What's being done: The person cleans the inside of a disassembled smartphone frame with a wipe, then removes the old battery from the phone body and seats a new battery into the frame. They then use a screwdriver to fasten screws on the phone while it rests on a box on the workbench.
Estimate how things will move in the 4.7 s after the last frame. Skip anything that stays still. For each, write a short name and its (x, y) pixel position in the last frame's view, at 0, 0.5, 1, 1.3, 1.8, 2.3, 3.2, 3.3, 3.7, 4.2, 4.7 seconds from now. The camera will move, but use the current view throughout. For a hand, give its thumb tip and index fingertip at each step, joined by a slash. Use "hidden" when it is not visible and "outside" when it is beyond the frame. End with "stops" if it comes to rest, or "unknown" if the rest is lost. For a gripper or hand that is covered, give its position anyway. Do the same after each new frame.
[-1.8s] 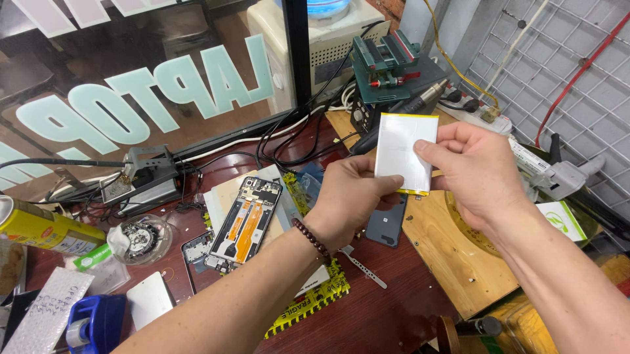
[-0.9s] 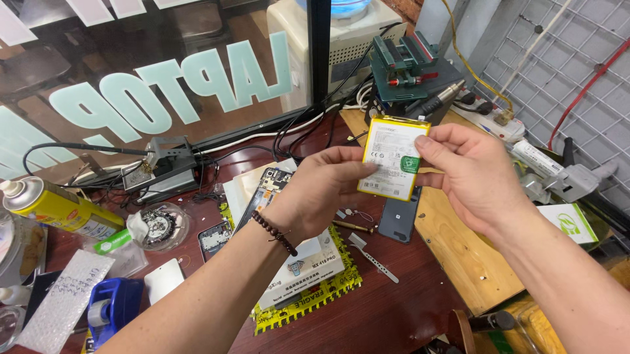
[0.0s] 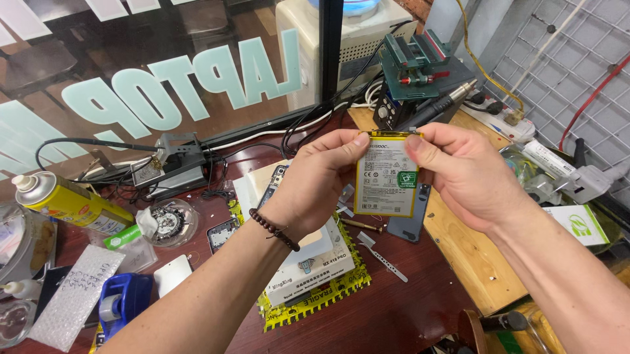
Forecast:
white phone battery with yellow edges: (387, 175) (363, 172) (294, 175) (270, 199) (265, 208) (267, 209) (268, 210) (269, 210) (272, 209) (267, 211) (268, 218)
opened smartphone body: (276, 183) (276, 183) (276, 183) (276, 183) (230, 217) (235, 215) (234, 214) (236, 213) (235, 214) (233, 216) (231, 217)
left hand: (362, 138)/(369, 143) (347, 173)/(354, 169) (254, 175)/(253, 157) (229, 222)/(236, 215) (239, 225)/(247, 223) (241, 226)/(249, 223) (244, 224)/(247, 223) (248, 222)/(247, 222) (254, 215)/(252, 219) (247, 218)/(247, 221) (257, 205)/(260, 199)
right hand: (412, 139)/(401, 146) (373, 170)/(371, 144) (304, 165)/(302, 150) (275, 191)/(272, 172) (272, 201)/(273, 178) (276, 206)/(276, 180) (274, 206)/(280, 176) (275, 202)/(283, 174) (297, 214)/(296, 224) (295, 214)/(292, 220) (282, 206)/(277, 193)

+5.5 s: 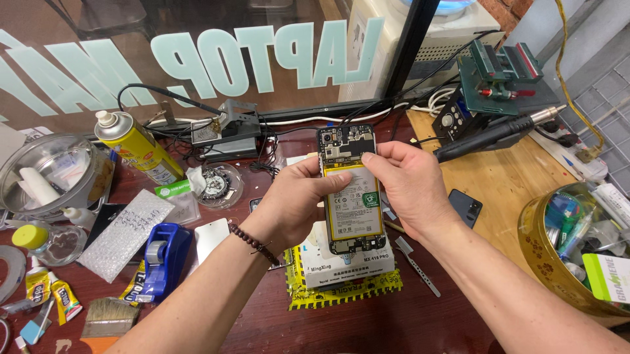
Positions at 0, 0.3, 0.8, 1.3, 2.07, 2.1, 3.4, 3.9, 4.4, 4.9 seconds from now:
white phone battery with yellow edges: (353, 203) (352, 202) (357, 200) (360, 196) (362, 197) (361, 197) (363, 198) (356, 204) (349, 208) (338, 204)
opened smartphone body: (352, 190) (350, 189) (356, 187) (358, 186) (360, 188) (359, 188) (361, 185) (356, 191) (348, 199) (337, 198)
left hand: (346, 175)/(351, 168) (347, 172)/(352, 166) (354, 172)/(358, 166) (347, 163)/(353, 163) (338, 163)/(353, 163) (338, 162)/(353, 164) (346, 164)/(357, 164) (346, 166)/(354, 168) (332, 178)/(337, 174) (318, 193)/(310, 184)
right hand: (367, 155)/(361, 158) (365, 154)/(355, 156) (374, 154)/(368, 155) (374, 160)/(371, 145) (378, 154)/(372, 151) (379, 155)/(373, 151) (377, 155)/(375, 152) (367, 161)/(360, 158) (362, 176)/(353, 176) (342, 181)/(350, 175)

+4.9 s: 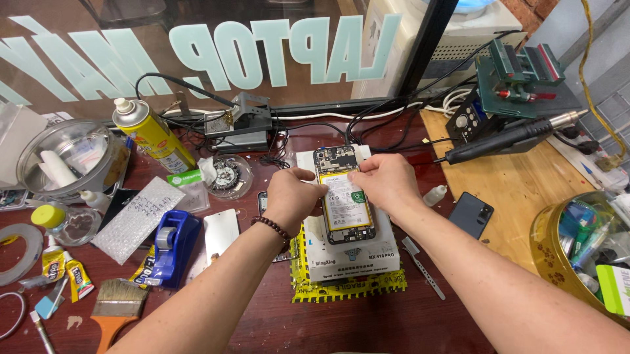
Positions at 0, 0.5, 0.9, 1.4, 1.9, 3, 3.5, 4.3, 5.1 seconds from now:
dark smartphone mid-frame: (273, 225) (273, 225) (273, 225) (273, 225) (273, 225) (283, 158) (329, 162) (357, 178) (345, 177)
left hand: (326, 189)/(319, 179) (315, 191)/(310, 188) (318, 185)/(316, 181) (233, 220)/(229, 219) (261, 222)/(253, 221) (266, 157)/(263, 155) (326, 160)/(322, 154) (365, 177)/(356, 173) (328, 173)/(319, 161)
right hand: (351, 178)/(359, 172) (369, 183)/(376, 174) (372, 184)/(372, 188) (379, 155)/(378, 156) (381, 174)/(379, 176) (320, 146)/(316, 141) (345, 155)/(341, 153) (360, 149)/(361, 141) (369, 152)/(361, 146)

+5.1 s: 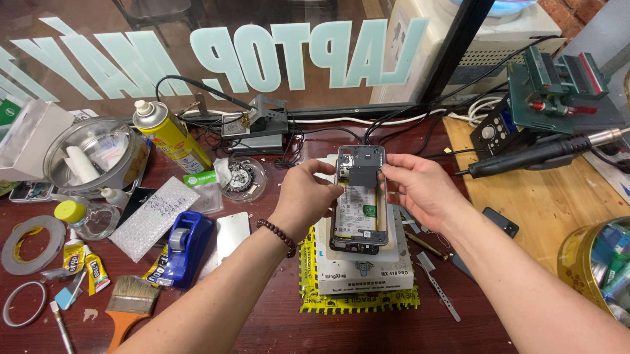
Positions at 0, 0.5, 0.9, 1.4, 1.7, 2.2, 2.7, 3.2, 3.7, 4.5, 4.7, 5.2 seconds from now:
dark smartphone mid-frame: (360, 196) (353, 187) (343, 172) (339, 178) (343, 181) (342, 182) (344, 182) (341, 180) (334, 180) stops
left hand: (342, 189)/(334, 175) (342, 192)/(341, 177) (337, 184)/(336, 177) (337, 194)/(334, 185) (336, 195)/(335, 187) (338, 198)/(336, 189) stops
right hand: (387, 168)/(379, 161) (384, 155)/(376, 151) (372, 151)/(364, 147) (360, 179)/(356, 176) (365, 176)/(361, 175) (366, 177)/(358, 173) (364, 183)/(351, 179) (365, 190)/(354, 182) (367, 181)/(355, 169) (366, 185)/(354, 179) stops

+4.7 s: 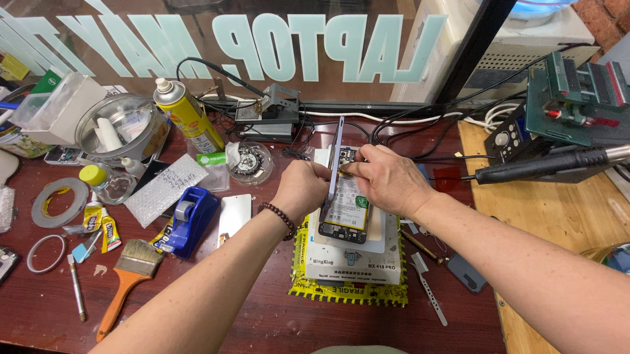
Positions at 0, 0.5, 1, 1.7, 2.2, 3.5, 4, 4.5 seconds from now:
dark smartphone mid-frame: (333, 171) (334, 170) (335, 170) (334, 171) (338, 172) (347, 193) stops
left hand: (330, 184)/(334, 179) (329, 186)/(335, 179) (331, 186)/(336, 180) (329, 187)/(337, 181) (335, 190)/(337, 181) (328, 194)/(328, 170) (324, 194)/(326, 177) (325, 200)/(326, 175)
right hand: (357, 178)/(346, 171) (358, 175)/(347, 168) (360, 182)/(347, 173) (362, 175)/(349, 172) (362, 175)/(348, 172) (372, 162)/(371, 150) stops

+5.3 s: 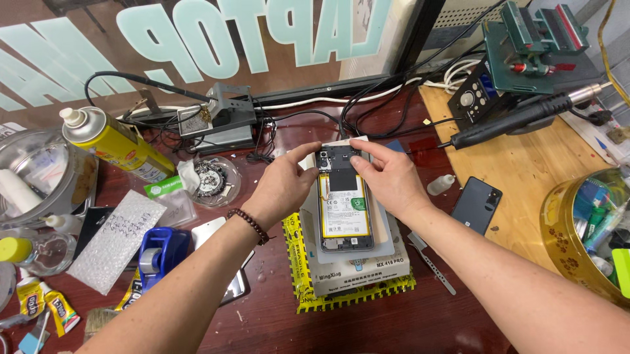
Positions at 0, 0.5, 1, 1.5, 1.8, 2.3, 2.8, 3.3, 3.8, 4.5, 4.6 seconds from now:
opened smartphone body: (343, 200) (343, 200) (347, 195) (345, 183) stops
dark smartphone mid-frame: (343, 198) (343, 197) (347, 192) (344, 180) stops
translucent grey work pad: (349, 203) (349, 203) (351, 195) (347, 182) stops
left hand: (316, 174)/(317, 146) (312, 180)/(302, 171) (324, 222)/(318, 217) (328, 222)/(320, 217) (329, 221)/(322, 222) (327, 220)/(322, 222) (319, 207)/(307, 193) (322, 181)/(316, 186) (322, 168)/(320, 176) (318, 155)/(311, 160) (319, 155)/(310, 153)
right hand: (354, 162)/(352, 142) (373, 154)/(379, 146) (375, 193)/(374, 193) (371, 210)/(382, 205) (369, 217)/(377, 216) (367, 220)/(377, 220) (372, 213)/(382, 203) (364, 174)/(367, 175) (364, 160)/(369, 169) (359, 148)/(362, 153) (359, 147)/(362, 146)

